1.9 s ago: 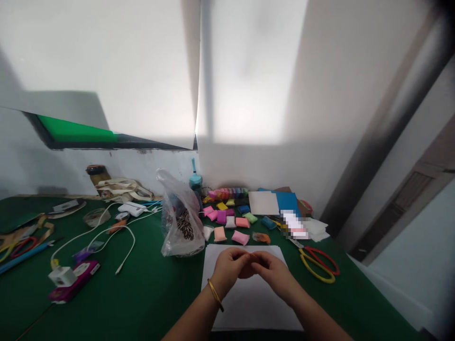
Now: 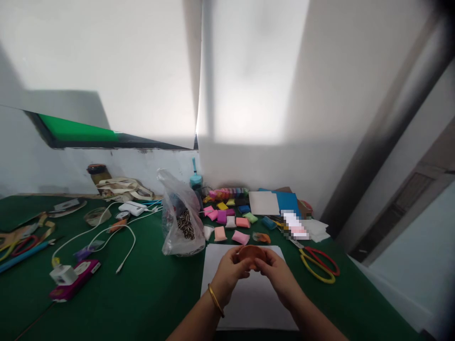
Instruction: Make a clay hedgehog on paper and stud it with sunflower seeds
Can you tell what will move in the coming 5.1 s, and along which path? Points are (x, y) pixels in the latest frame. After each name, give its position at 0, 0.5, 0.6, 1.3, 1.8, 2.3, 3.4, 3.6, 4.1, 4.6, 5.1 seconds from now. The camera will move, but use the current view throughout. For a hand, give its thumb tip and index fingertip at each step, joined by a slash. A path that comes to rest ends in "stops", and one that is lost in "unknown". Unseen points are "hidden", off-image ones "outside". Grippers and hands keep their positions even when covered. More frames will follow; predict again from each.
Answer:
brown clay piece: (251, 255) (252, 256) (253, 259) (253, 272) (252, 274) (247, 270) (247, 279) (247, 260) (251, 258) (254, 262) (257, 264)
left hand: (252, 261)/(247, 248) (248, 258)/(248, 252) (247, 257)/(248, 257) (251, 255)/(252, 256) (250, 254)/(251, 259) (245, 249)/(246, 255) (252, 277)/(248, 248) (252, 273)/(243, 239) (252, 264)/(246, 249) (252, 260)/(250, 261) (251, 263)/(248, 262)
right hand: (256, 259)/(253, 250) (255, 268)/(256, 238) (256, 270)/(256, 239) (255, 258)/(252, 256) (272, 257)/(249, 250) (270, 261)/(252, 247) (253, 263)/(248, 253) (254, 263)/(253, 258) (254, 264)/(253, 258) (256, 265)/(253, 259) (259, 265)/(255, 260)

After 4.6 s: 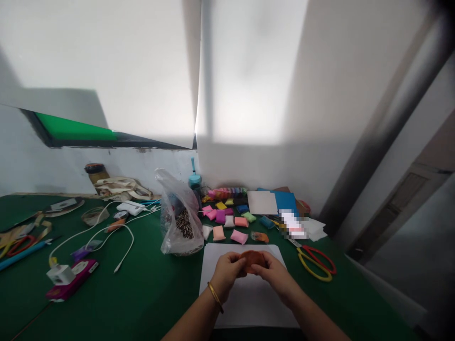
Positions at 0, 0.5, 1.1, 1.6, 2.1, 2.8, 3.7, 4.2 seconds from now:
left hand: (250, 259)/(248, 260) (249, 261)/(247, 261) (248, 258)/(249, 251) (251, 256)/(253, 255) (251, 258)/(246, 253) (253, 262)/(249, 254) (251, 253)/(250, 252) (250, 253)/(244, 251)
right hand: (254, 264)/(251, 257) (257, 263)/(253, 259) (256, 266)/(253, 260) (253, 267)/(250, 257) (255, 262)/(249, 247) (260, 258)/(255, 249) (259, 267)/(255, 247) (256, 277)/(252, 252)

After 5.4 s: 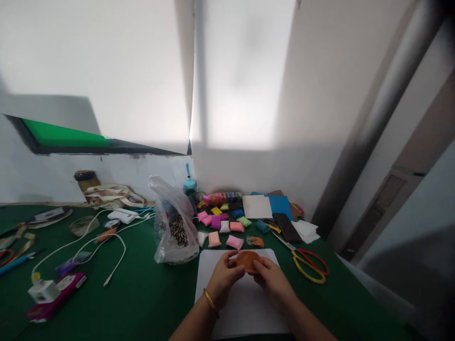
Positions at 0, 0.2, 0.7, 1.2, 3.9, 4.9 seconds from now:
brown clay piece: (247, 261) (248, 262) (247, 268) (248, 276) (241, 255) (241, 253)
scissors with red and yellow handles: (298, 255) (298, 255) (298, 255) (298, 255) (279, 275) (270, 285)
left hand: (245, 265)/(239, 252) (245, 266)/(240, 256) (238, 263)/(239, 261) (235, 290)/(238, 269) (241, 252)/(240, 247) (242, 249)/(241, 242)
right hand: (254, 261)/(250, 258) (250, 268)/(248, 260) (254, 268)/(251, 264) (257, 275)/(253, 267) (284, 297)/(272, 269) (271, 297)/(261, 278)

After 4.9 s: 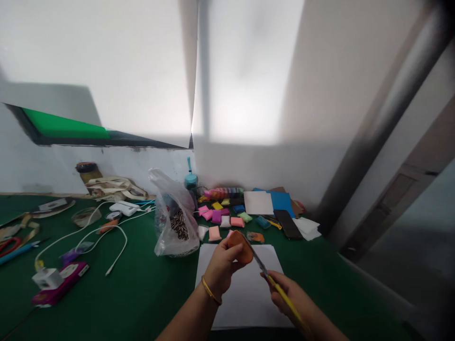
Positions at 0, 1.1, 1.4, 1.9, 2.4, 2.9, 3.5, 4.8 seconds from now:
brown clay piece: (241, 248) (246, 250) (244, 256) (245, 261) (245, 269) stops
scissors with red and yellow handles: (270, 280) (279, 278) (300, 269) (306, 273) stops
left hand: (242, 244)/(242, 237) (245, 243)/(247, 240) (248, 257)/(247, 245) (246, 259)/(249, 252) (249, 270)/(253, 264) (250, 264)/(249, 263) (251, 266)/(249, 262) (252, 268)/(249, 262)
right hand: (271, 293)/(260, 273) (275, 284)/(270, 275) (299, 274)/(301, 264) (285, 272)/(277, 253) (254, 272)/(252, 253) (253, 264)/(252, 262) (252, 259)/(253, 269) (253, 273)/(254, 275)

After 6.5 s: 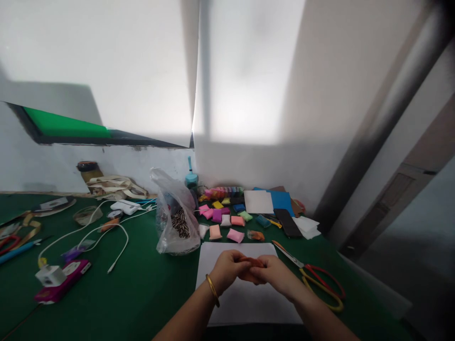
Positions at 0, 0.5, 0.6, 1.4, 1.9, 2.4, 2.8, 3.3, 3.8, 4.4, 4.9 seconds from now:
right hand: (254, 271)/(255, 274) (252, 265)/(253, 273) (252, 263)/(253, 274) (254, 273)/(251, 267) (253, 264)/(250, 260) (251, 262)/(254, 269) (251, 270)/(252, 269) (250, 269)/(250, 263) (254, 268)/(253, 269) (252, 258)/(248, 257) (254, 258)/(252, 259)

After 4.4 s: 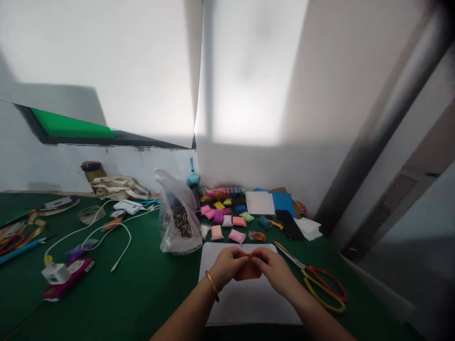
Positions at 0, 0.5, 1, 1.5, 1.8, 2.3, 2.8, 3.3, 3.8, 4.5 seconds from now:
left hand: (252, 258)/(249, 260) (249, 263)/(244, 260) (244, 255)/(247, 258) (248, 264)/(243, 247) (246, 262)/(244, 255) (248, 261)/(248, 250) (247, 255)/(247, 254) (249, 256)/(250, 256) (251, 257)/(249, 264) (248, 261)/(247, 259)
right hand: (254, 258)/(250, 257) (256, 259)/(254, 259) (253, 265)/(254, 267) (257, 258)/(255, 261) (257, 266)/(254, 262) (255, 267)/(247, 250) (254, 262)/(248, 249) (254, 256)/(247, 255) stops

